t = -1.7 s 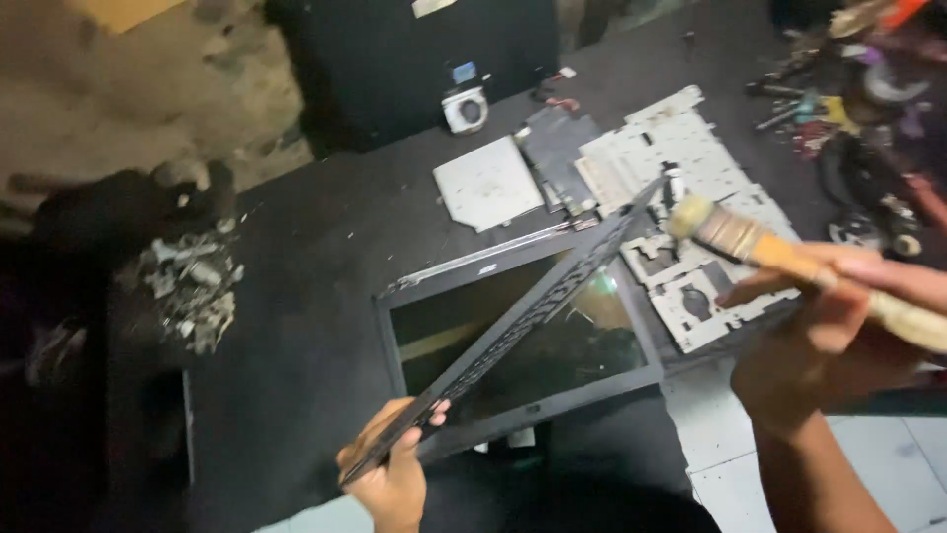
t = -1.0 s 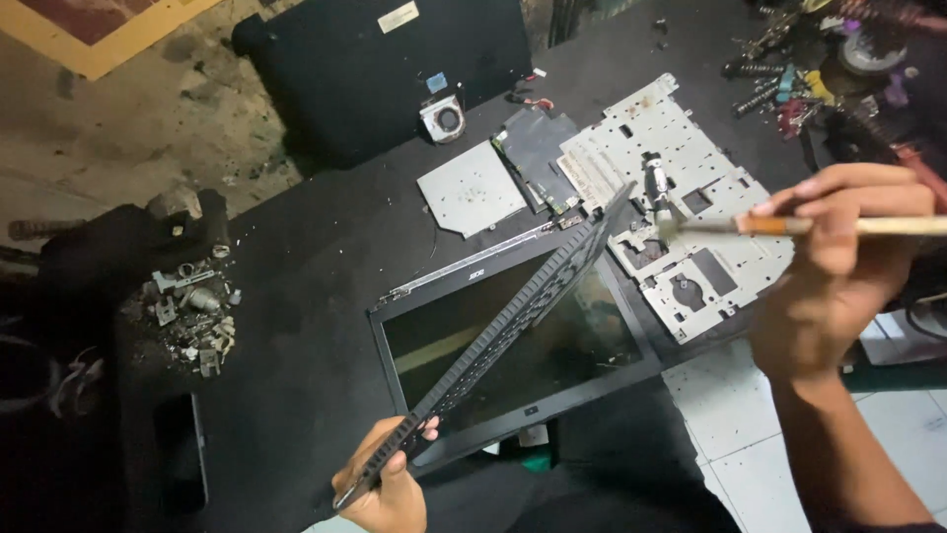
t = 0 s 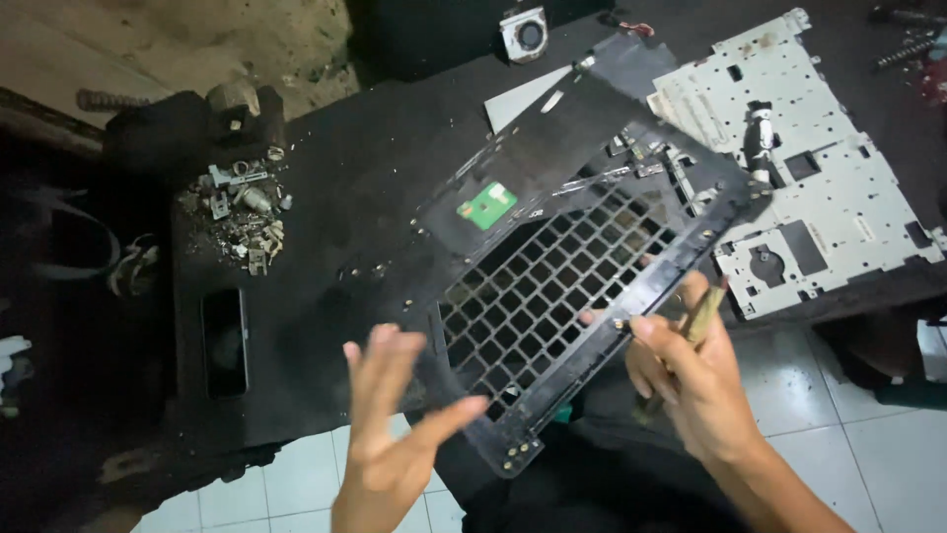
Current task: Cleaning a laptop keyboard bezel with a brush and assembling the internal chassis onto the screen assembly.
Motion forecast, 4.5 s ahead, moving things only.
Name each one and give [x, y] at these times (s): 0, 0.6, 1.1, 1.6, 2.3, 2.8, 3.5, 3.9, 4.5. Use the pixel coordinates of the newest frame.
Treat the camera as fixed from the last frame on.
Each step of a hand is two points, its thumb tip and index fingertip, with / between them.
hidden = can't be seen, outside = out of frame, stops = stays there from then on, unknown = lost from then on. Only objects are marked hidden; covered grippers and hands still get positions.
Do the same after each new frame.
black laptop keyboard bezel: [570, 252] [522, 199] [483, 200] [468, 201] [464, 203] [469, 202] [448, 219] [501, 245] [490, 203]
wooden-handled paintbrush: [681, 352] [732, 332] [697, 328] [649, 365] [685, 342] [688, 341] [692, 368] [652, 329] [677, 330]
left hand: [423, 401]/[447, 379] [498, 318]/[483, 259] [515, 329]/[491, 273] [518, 334]/[491, 282] [527, 338]/[493, 282] [537, 334]/[514, 281] [551, 335]/[559, 283] [570, 355]/[576, 310] [548, 360]/[508, 308]
right hand: [634, 328]/[669, 315] [748, 276]/[697, 296] [723, 328]/[694, 318] [654, 364]/[641, 354] [696, 338]/[678, 334] [697, 340]/[680, 333] [709, 357]/[708, 354] [618, 318]/[609, 317] [631, 335]/[630, 338]

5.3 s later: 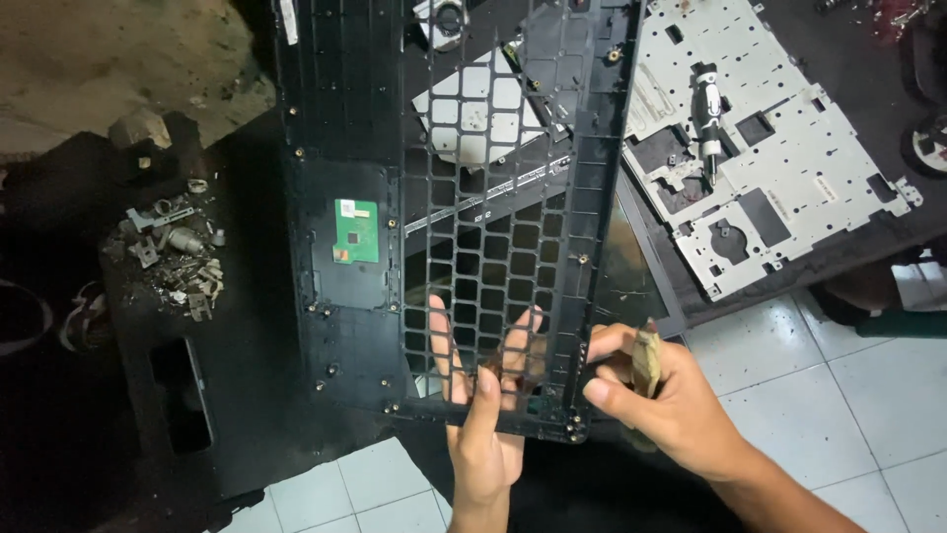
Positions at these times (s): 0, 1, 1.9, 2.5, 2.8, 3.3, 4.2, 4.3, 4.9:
black laptop keyboard bezel: [441, 207] [426, 254] [513, 238] [423, 239] [426, 242] [452, 256] [416, 192] [421, 189] [439, 218]
wooden-handled paintbrush: [645, 378] [658, 334] [642, 306] [678, 326] [676, 328] [673, 313] [641, 335] [642, 333] [647, 355]
left hand: [484, 370]/[436, 305] [547, 361]/[544, 305] [560, 354]/[530, 330] [542, 353]/[543, 297] [543, 357]/[544, 301] [553, 366]/[558, 318] [493, 358]/[435, 309] [494, 360]/[436, 308] [493, 390]/[440, 320]
right hand: [589, 384]/[581, 373] [597, 323]/[592, 322] [593, 303]/[598, 317] [607, 312]/[593, 307] [606, 317]/[596, 315] [605, 314]/[599, 330] [582, 347]/[573, 334] [582, 347]/[576, 340] [582, 378]/[593, 381]

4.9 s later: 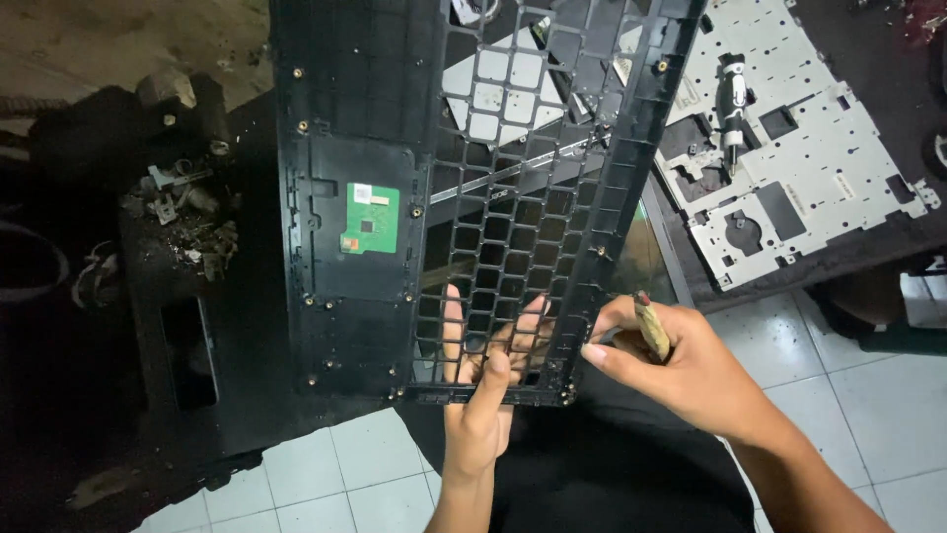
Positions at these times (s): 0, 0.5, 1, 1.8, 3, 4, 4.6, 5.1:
black laptop keyboard bezel: [459, 185] [456, 187] [463, 229] [533, 229] [455, 237] [601, 174] [614, 167] [623, 153]
wooden-handled paintbrush: [653, 332] [654, 335] [649, 318] [642, 294] [660, 311] [705, 300] [692, 314] [681, 316]
left hand: [500, 354]/[452, 287] [499, 349]/[449, 285] [537, 343]/[545, 291] [558, 344]/[529, 319] [542, 357]/[559, 306] [493, 314]/[504, 244] [554, 343]/[507, 279] [551, 344]/[511, 298]
right hand: [587, 350]/[597, 355] [590, 344]/[590, 350] [584, 312]/[582, 311] [584, 297]/[585, 302] [596, 314]/[600, 310] [648, 272]/[676, 290] [647, 284]/[657, 306] [647, 289]/[649, 309]

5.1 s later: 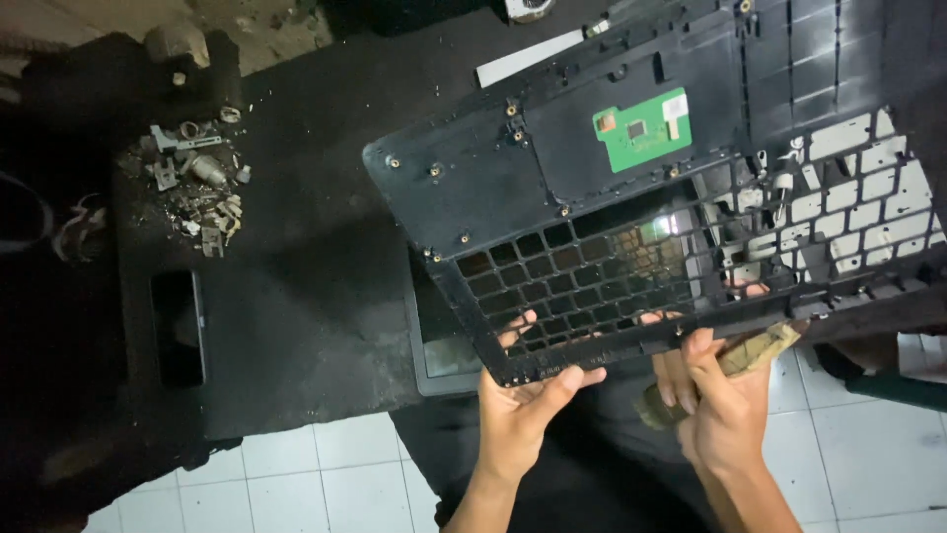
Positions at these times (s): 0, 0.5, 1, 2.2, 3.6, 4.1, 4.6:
black laptop keyboard bezel: [681, 185] [675, 169] [665, 168] [548, 313] [566, 358] [591, 367] [617, 376]
wooden-handled paintbrush: [722, 370] [714, 357] [693, 355] [777, 354] [782, 354] [824, 353] [828, 344]
left hand: [572, 376]/[534, 320] [560, 367]/[530, 309] [558, 356]/[520, 291] [389, 343]/[435, 355] [414, 339]/[391, 320] unknown
right hand: [686, 334]/[686, 357] [684, 315]/[692, 346] [663, 312]/[681, 317] [711, 339]/[707, 320] [718, 328]/[736, 311] [788, 310]/[736, 320] [812, 349]/[738, 333]

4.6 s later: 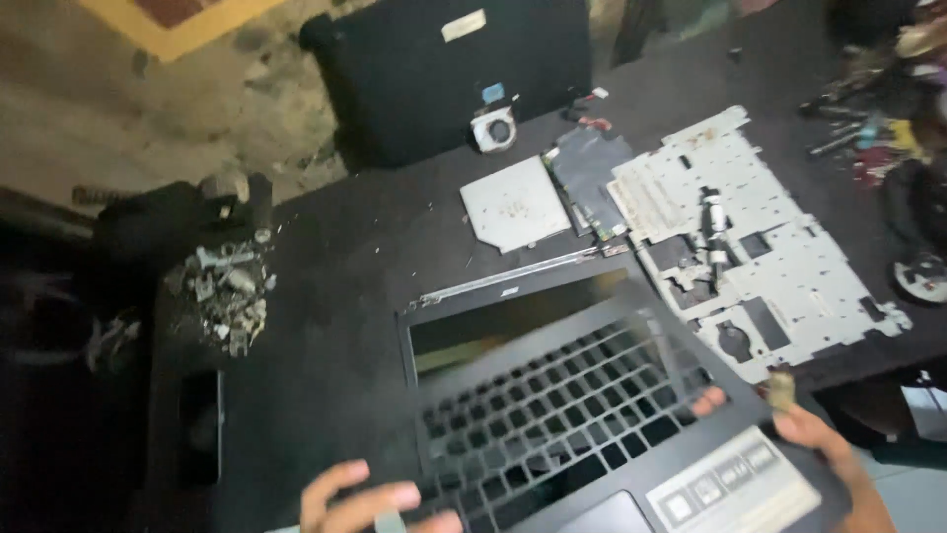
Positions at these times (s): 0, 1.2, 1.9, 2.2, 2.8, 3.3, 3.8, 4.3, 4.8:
black laptop keyboard bezel: [607, 444] [566, 349] [561, 345] [563, 342] [585, 341] [572, 333] [556, 343] stops
wooden-handled paintbrush: [781, 397] [777, 414] [764, 406] [760, 408] [775, 415] [757, 405] [735, 415] [719, 437] [718, 453]
right hand: [768, 401]/[707, 393] [728, 383]/[715, 383] [723, 376]/[732, 378] [718, 373]/[716, 359] [731, 375]/[758, 400] [714, 372]/[709, 362] [694, 381]/[716, 387] [680, 402]/[687, 408] [684, 413]/[693, 414]

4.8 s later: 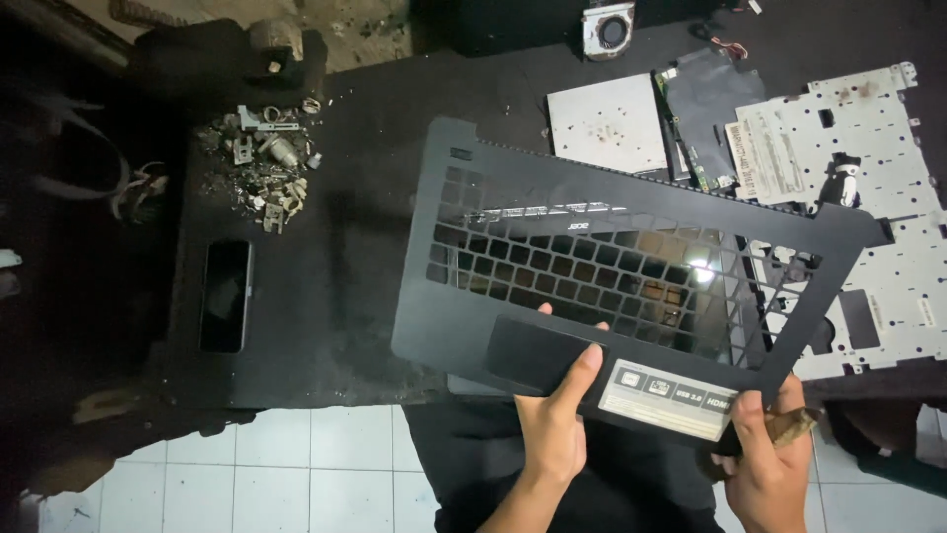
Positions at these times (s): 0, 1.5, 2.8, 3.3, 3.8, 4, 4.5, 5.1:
black laptop keyboard bezel: [621, 289] [630, 283] [638, 342] [527, 317] [455, 301] [505, 257] [623, 265] [662, 262]
wooden-handled paintbrush: [772, 437] [778, 433] [868, 433] [893, 257] outside [921, 187] [901, 234] [901, 234]
left hand: [592, 353]/[546, 305] [545, 343]/[524, 284] [445, 368]/[473, 338] unknown
right hand: [747, 390]/[752, 393] [768, 376]/[781, 396] [804, 403]/[819, 383] [817, 286]/[830, 283] [892, 196]/[916, 165] [873, 208]/[916, 164] [805, 320]/[830, 288] [831, 333]/[827, 338]

